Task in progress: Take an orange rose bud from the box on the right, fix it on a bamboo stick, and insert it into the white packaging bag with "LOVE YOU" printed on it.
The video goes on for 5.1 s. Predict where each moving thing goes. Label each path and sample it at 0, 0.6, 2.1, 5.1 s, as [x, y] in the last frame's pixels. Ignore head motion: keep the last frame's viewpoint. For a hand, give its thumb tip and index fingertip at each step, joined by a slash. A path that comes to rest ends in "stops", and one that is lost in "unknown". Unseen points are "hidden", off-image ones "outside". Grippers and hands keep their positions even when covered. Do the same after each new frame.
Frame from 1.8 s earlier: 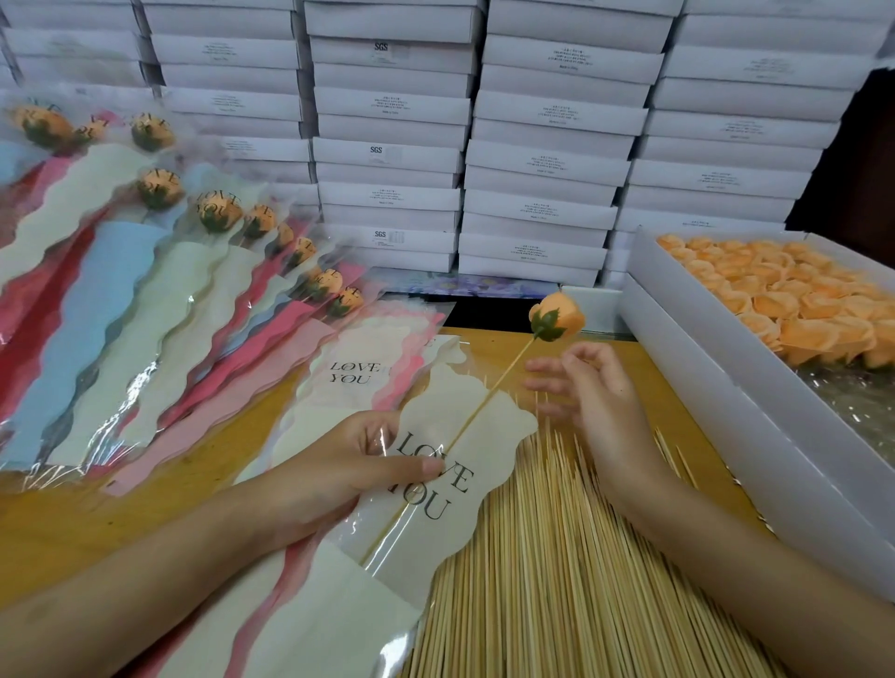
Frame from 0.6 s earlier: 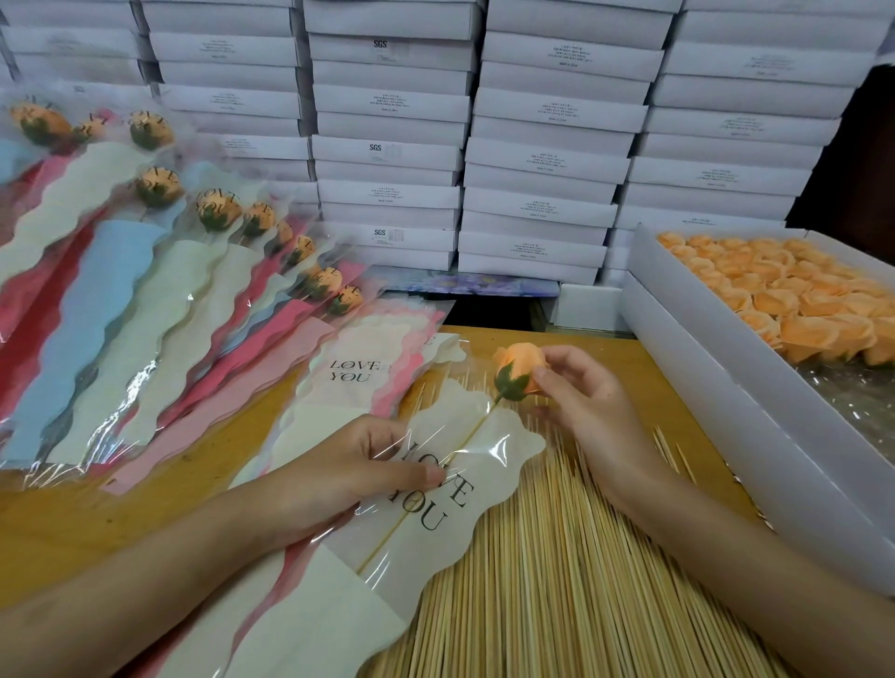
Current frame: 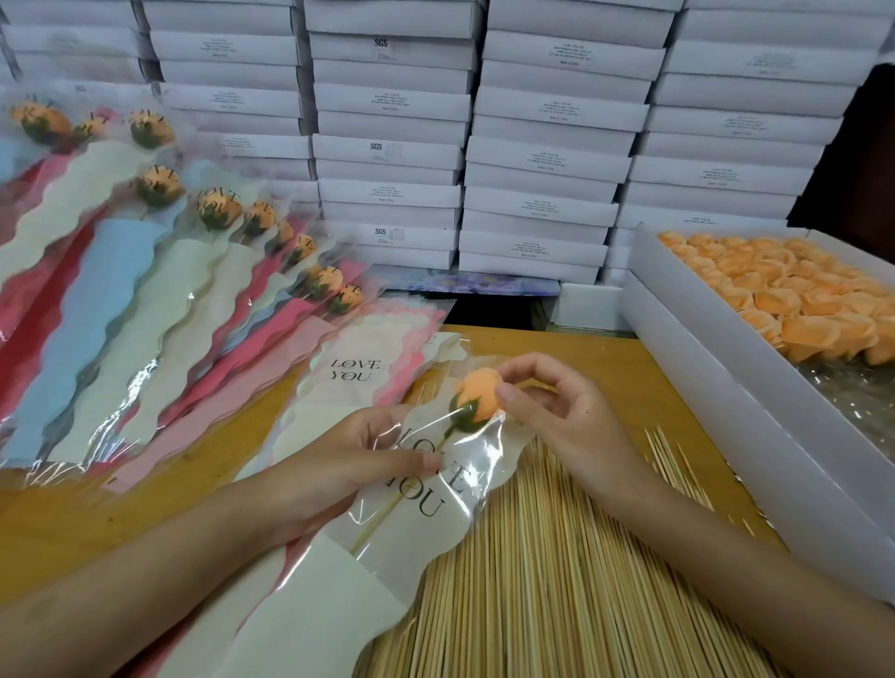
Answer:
orange rose on a bamboo stick: [477, 398] [472, 411] [429, 479] hidden
white LOVE YOU packaging bag: [357, 559] [356, 560] [327, 568] hidden
left hand: [443, 464]/[460, 443] [423, 425]/[450, 439] [425, 429]/[454, 437] unknown
right hand: [500, 389]/[490, 380] [484, 408]/[502, 403] [488, 403]/[495, 427] unknown

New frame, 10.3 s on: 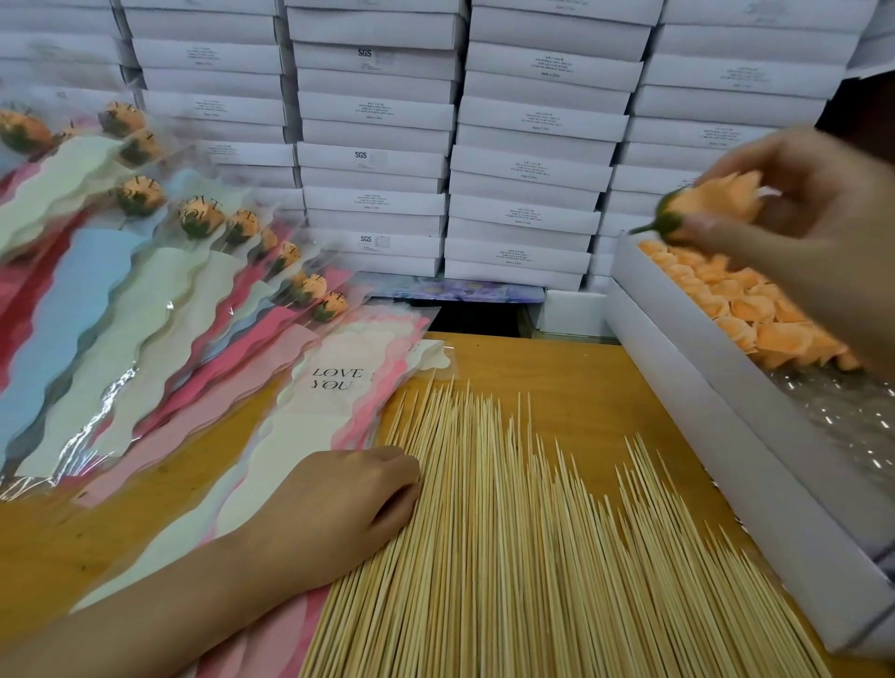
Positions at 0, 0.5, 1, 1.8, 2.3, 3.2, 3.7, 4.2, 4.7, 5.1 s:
orange rose bud: hidden [501, 371] [441, 445] [402, 401] [392, 400] [391, 400] [394, 402] [395, 407] [396, 408] [401, 415]
bamboo stick: hidden hidden hidden hidden hidden [507, 511] [579, 545] [562, 561] stops

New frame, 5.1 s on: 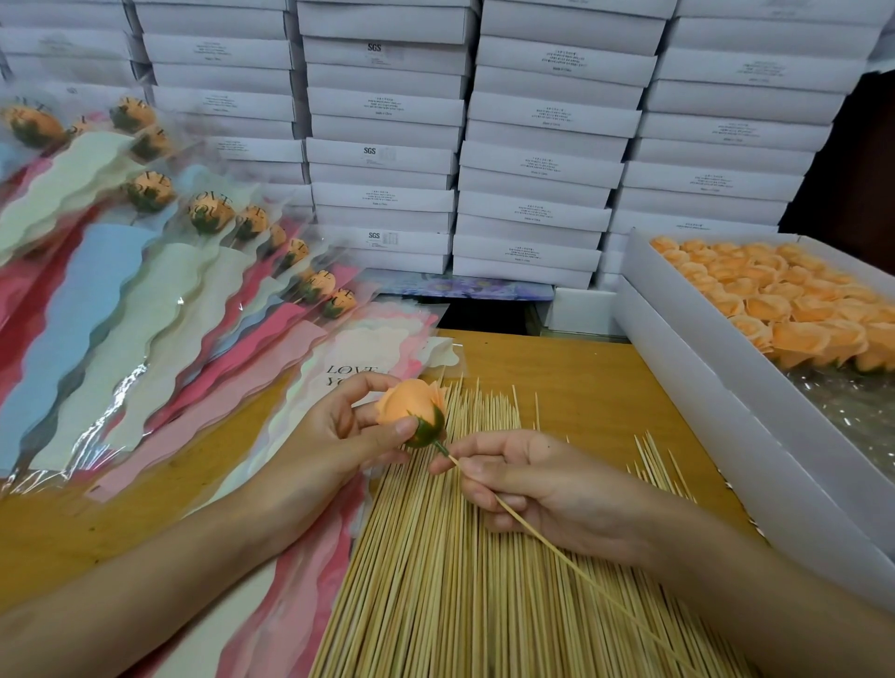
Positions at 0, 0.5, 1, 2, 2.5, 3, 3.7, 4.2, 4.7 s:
orange rose bud: [413, 412] [417, 415] [328, 315] [525, 252] [529, 254] [559, 258] [589, 262] [616, 271] [767, 267]
bamboo stick: [569, 562] [572, 558] [547, 487] [553, 437] [556, 438] [565, 438] [574, 431] [560, 422] [584, 370]
white LOVE YOU packaging bag: [278, 445] [278, 445] [278, 445] [283, 491] [271, 486] [343, 514] [357, 602] [334, 623] [321, 641]
left hand: [418, 428]/[417, 392] [425, 436]/[423, 391] [304, 337]/[316, 330] [318, 396]/[316, 384] [295, 370]/[316, 373] [357, 413]/[394, 352] [426, 471]/[416, 456] [419, 454]/[445, 403] [418, 433]/[418, 419]
right hand: [452, 466]/[423, 467] [459, 463]/[435, 453] [473, 431]/[445, 455] [535, 382]/[509, 383] [537, 383]/[512, 383] [551, 376]/[528, 376] [566, 371]/[544, 372] [562, 370]/[547, 348] [605, 344]/[594, 338]

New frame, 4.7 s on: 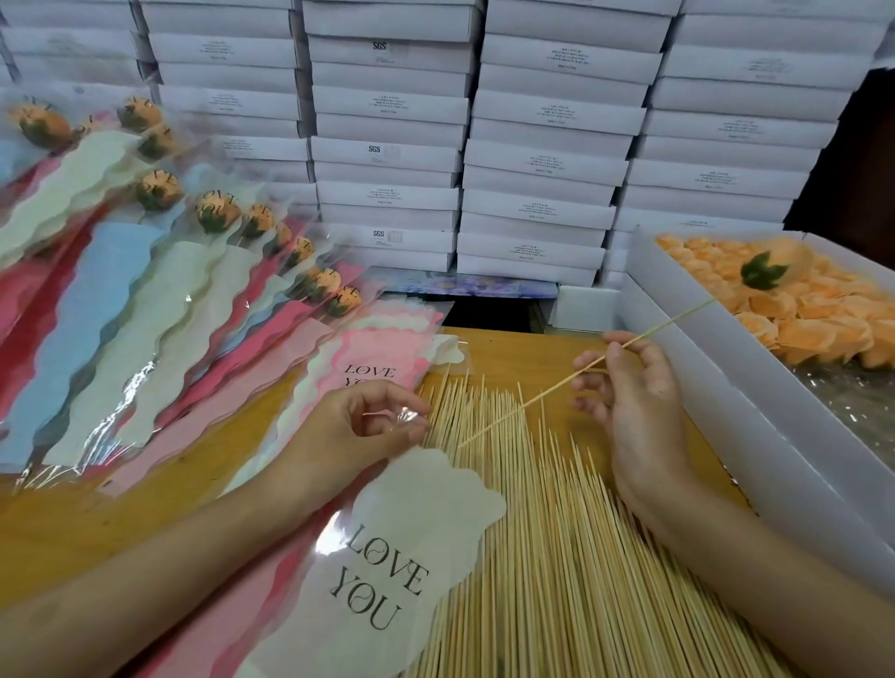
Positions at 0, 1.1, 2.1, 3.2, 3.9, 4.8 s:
orange rose bud: [773, 264] [734, 279] [591, 278] [615, 306] [535, 340] [549, 371]
bamboo stick: [590, 366] [565, 373] [474, 454] [464, 459] [442, 477] [436, 484]
white LOVE YOU packaging bag: [333, 632] [358, 627] [363, 603] [365, 587] [366, 587] [356, 577]
left hand: [425, 429]/[425, 415] [409, 406]/[407, 415] [428, 407]/[437, 382] [451, 495]/[471, 468] [448, 490]/[471, 470] [443, 489]/[458, 492]
right hand: [611, 341]/[600, 334] [576, 358]/[565, 350] [498, 399]/[490, 395] [576, 347]/[581, 307] [530, 373]/[488, 368] [557, 365]/[545, 329]

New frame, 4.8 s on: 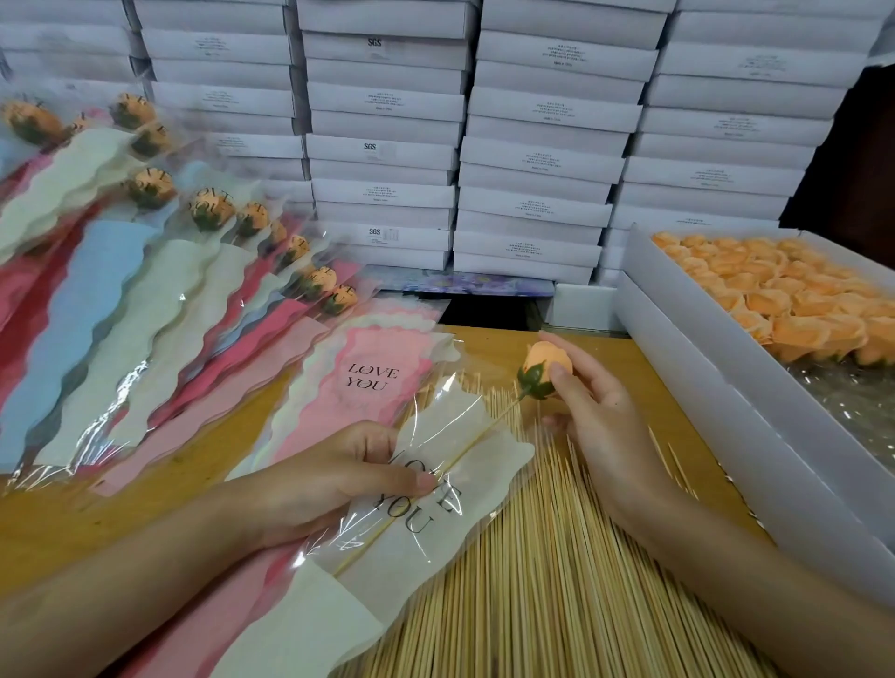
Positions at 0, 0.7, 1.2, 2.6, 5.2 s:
orange rose bud: [544, 369] [490, 399] [464, 428] [427, 482] hidden
bamboo stick: [431, 482] [378, 529] [348, 560] [309, 597] hidden
white LOVE YOU packaging bag: [350, 576] [350, 573] [346, 577] [323, 590] hidden
left hand: [438, 488]/[453, 491] [435, 482]/[453, 466] [442, 470]/[456, 463] [429, 428]/[456, 460] unknown
right hand: [553, 363]/[541, 327] [532, 359]/[496, 374] [476, 430]/[492, 419] [485, 410]/[464, 435] [610, 351]/[593, 344]

